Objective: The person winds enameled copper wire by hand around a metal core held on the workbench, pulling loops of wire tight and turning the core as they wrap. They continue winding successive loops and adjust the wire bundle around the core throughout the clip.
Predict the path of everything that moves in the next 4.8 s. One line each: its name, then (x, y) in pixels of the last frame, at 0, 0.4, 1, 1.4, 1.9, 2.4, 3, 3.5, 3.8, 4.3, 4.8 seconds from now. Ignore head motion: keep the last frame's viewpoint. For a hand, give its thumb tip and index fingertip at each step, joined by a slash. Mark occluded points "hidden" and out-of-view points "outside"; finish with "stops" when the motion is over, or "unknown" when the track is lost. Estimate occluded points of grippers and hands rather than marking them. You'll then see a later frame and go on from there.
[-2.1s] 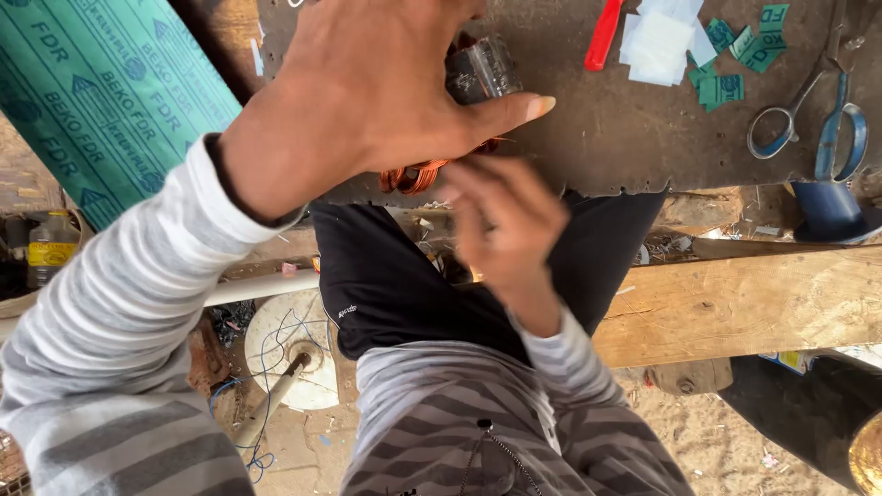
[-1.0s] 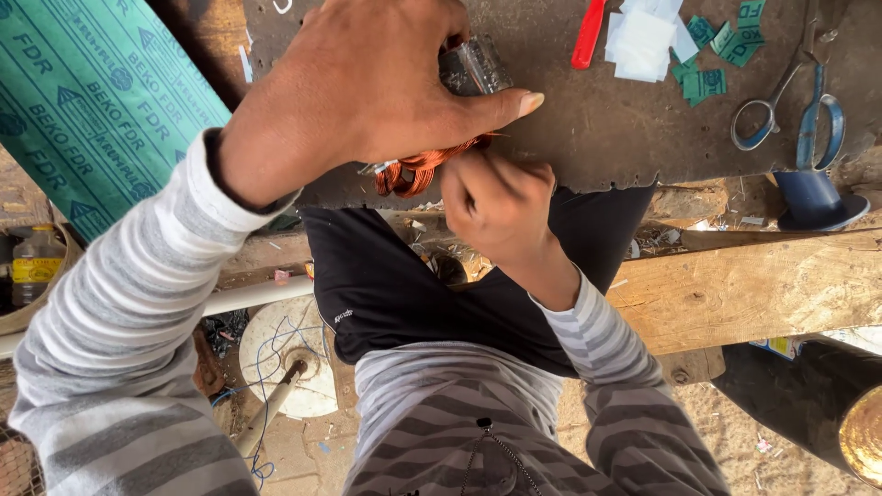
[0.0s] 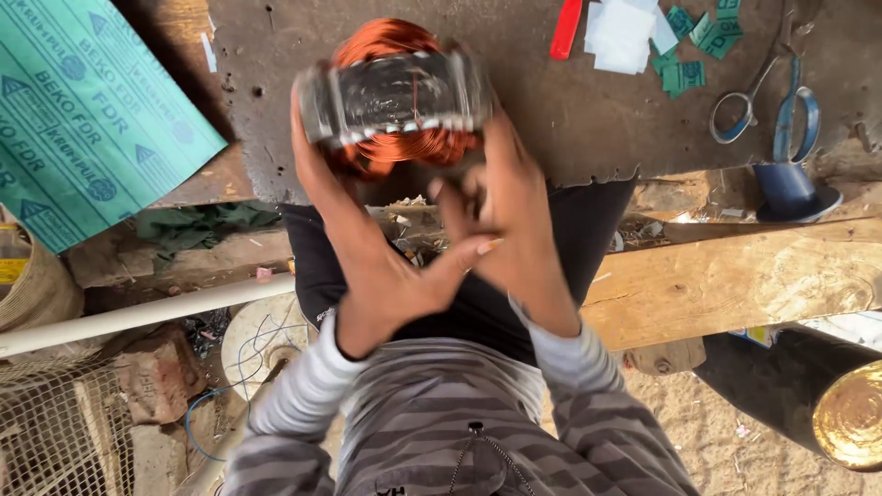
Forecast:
metal stator core with copper windings: (393, 96) (401, 114) (411, 117) (411, 120) (409, 110) (419, 112) (420, 111) (416, 117) (422, 115) stops
left hand: (491, 247)/(302, 137) (398, 217)/(404, 13) (394, 210)/(377, 108) (401, 221)/(371, 125) (366, 127)/(376, 106) (380, 112)/(382, 85) (376, 115)/(374, 95) (390, 96)/(391, 80) (393, 144)/(419, 103) (385, 109)/(379, 84) (385, 120)/(397, 85)
right hand: (444, 188)/(467, 97) (394, 290)/(412, 229) (483, 157)/(467, 153) (479, 165)/(472, 160) (480, 136)/(481, 142) (487, 134)/(488, 147) (479, 137)/(485, 130) (477, 159)/(467, 164) (483, 170)/(473, 159) (478, 141)/(492, 147) (491, 133)/(500, 144)

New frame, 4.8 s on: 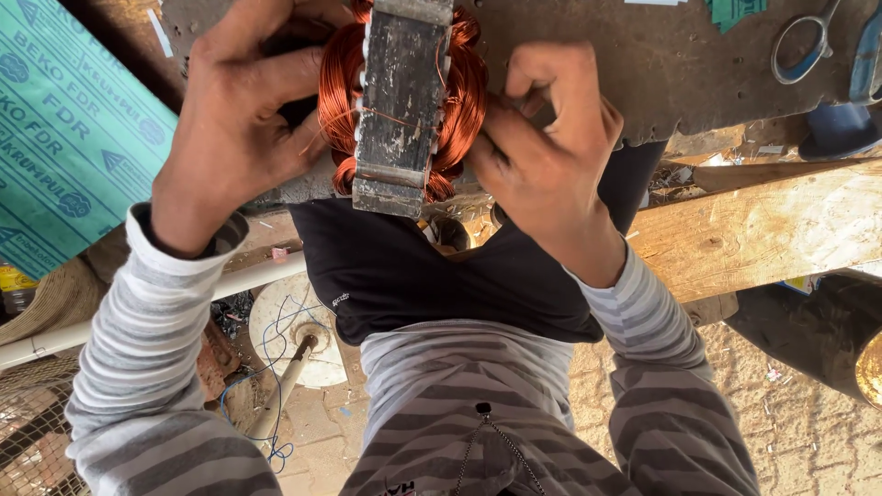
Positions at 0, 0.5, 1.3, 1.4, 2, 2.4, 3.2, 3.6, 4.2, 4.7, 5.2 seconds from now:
left hand: (358, 105)/(365, 64) (357, 99)/(367, 60) (332, 105)/(343, 80) (338, 103)/(342, 84) (321, 129)/(325, 105) (320, 117)/(300, 104) (328, 109)/(352, 79) (315, 124)/(339, 96) (321, 127)/(347, 91) (411, 199)/(369, 89) (390, 196)/(361, 89)
right hand: (484, 108)/(494, 121) (487, 116)/(503, 136) (481, 121)/(486, 128) (482, 124)/(486, 132) (486, 139)/(487, 141) (479, 112)/(480, 126) (473, 112)/(476, 117) (480, 120)/(481, 128) (484, 131)/(482, 132) (556, 239)/(527, 171) (542, 210)/(541, 187)

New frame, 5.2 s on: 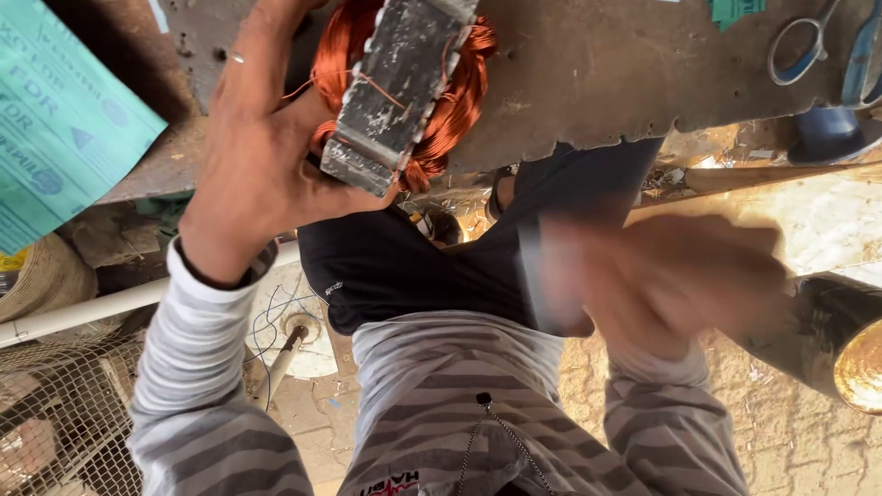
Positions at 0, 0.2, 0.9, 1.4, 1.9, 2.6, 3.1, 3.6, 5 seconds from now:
metal stator core with copper windings: (404, 83) (410, 87) (419, 95) (418, 97) (409, 90) (401, 85) (392, 84) (372, 84) (350, 89)
left hand: (397, 185)/(372, 73) (398, 193)/(377, 69) (398, 203)/(356, 110) (400, 197)/(372, 101) (401, 204)/(363, 97) (396, 196)/(330, 106) (424, 130)/(269, 5) (388, 90)/(380, 41) (364, 49)/(360, 21)
right hand: (553, 204)/(553, 179) (474, 131)/(477, 122) (487, 124)/(482, 129) (474, 127)/(480, 133) (462, 124)/(465, 124) (468, 131)/(471, 137) (465, 141)/(488, 117) (405, 174)/(362, 158) (415, 147)/(386, 157)

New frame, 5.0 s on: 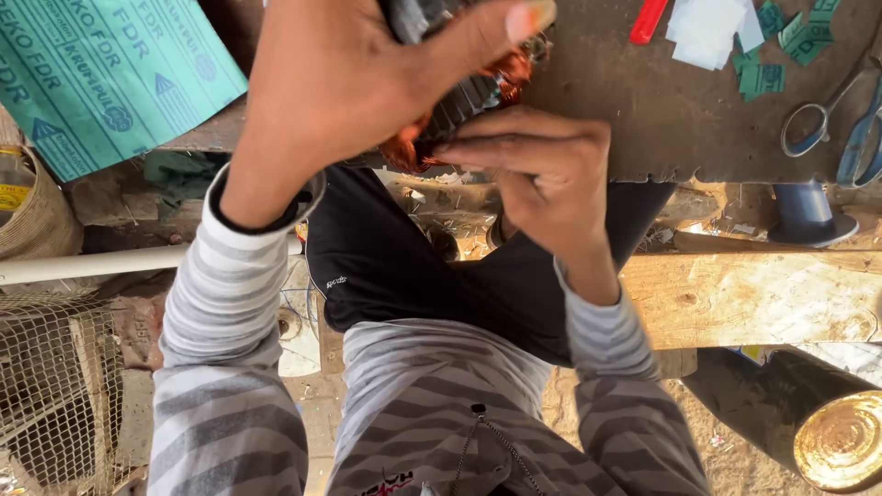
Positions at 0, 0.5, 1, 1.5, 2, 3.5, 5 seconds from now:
metal stator core with copper windings: (452, 72) (458, 71) (525, 75) (482, 100) (469, 80) (472, 81) (508, 77)
left hand: (499, 33)/(491, 11) (518, 56)/(493, 7) (613, 93)/(607, 27) (524, 99)/(535, 33) (466, 18)/(476, 9) (495, 51)/(494, 27) (500, 213)/(447, 114)
right hand: (480, 141)/(456, 143) (462, 164)/(451, 156) (537, 173)/(530, 168) (477, 247)/(487, 209) (466, 148)/(457, 135) (659, 145)/(630, 37) (504, 167)/(509, 104)

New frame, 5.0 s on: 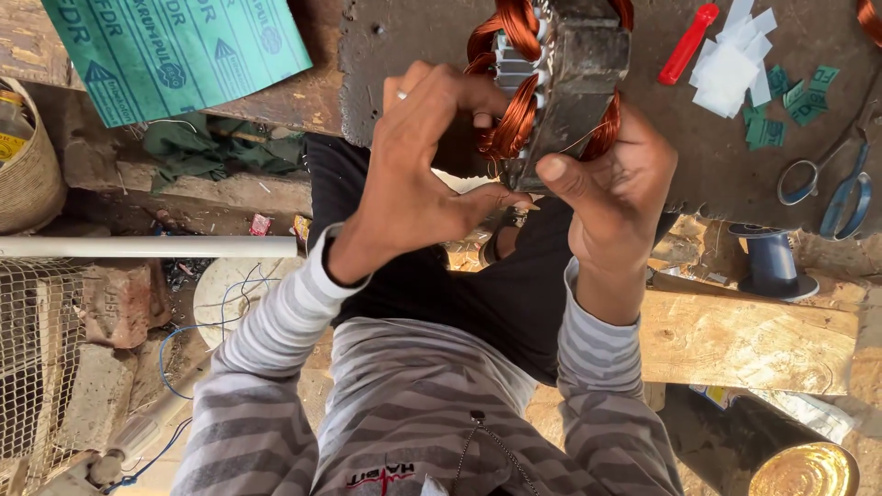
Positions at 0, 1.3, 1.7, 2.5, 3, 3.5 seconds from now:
metal stator core with copper windings: (558, 80) (547, 87) (554, 104) (555, 70) stops
red-handled screwdriver: (689, 43) (689, 43) (689, 43) (670, 75) (600, 216) (538, 224)
left hand: (527, 210)/(497, 107) (536, 202)/(492, 132) (509, 218)/(494, 98) (575, 69)/(539, 5) (604, 70)/(527, 51) (553, 91)/(542, 10)
right hand: (545, 163)/(552, 107) (523, 198)/(552, 122) (552, 202)/(576, 137) (643, 60)/(666, 62) (593, 244)/(600, 195) (533, 208)/(533, 176)

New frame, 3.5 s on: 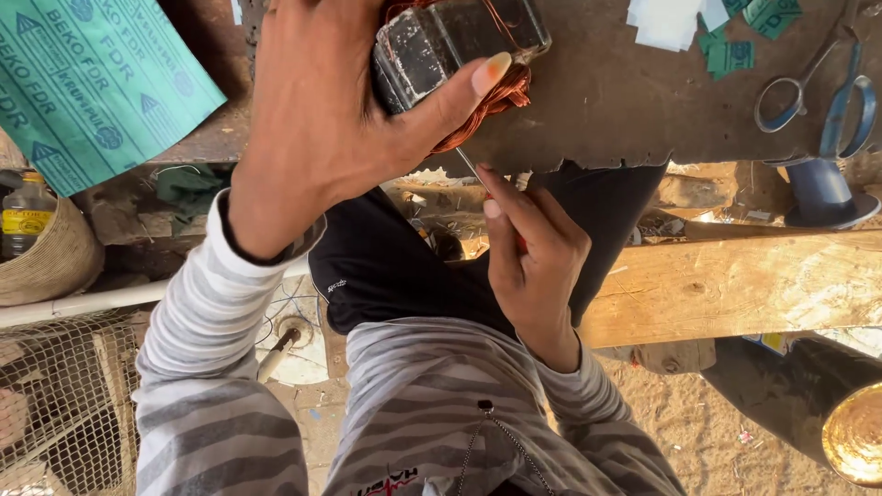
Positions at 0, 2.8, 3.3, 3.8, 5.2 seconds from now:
metal stator core with copper windings: (458, 58) hidden hidden hidden (441, 84)
red-handled screwdriver: (502, 214) (506, 155) (489, 104) (489, 119) (571, 35)
right hand: (495, 198)/(489, 165) (468, 279)/(521, 266) (455, 239)/(521, 229) (452, 265)/(519, 241) unknown

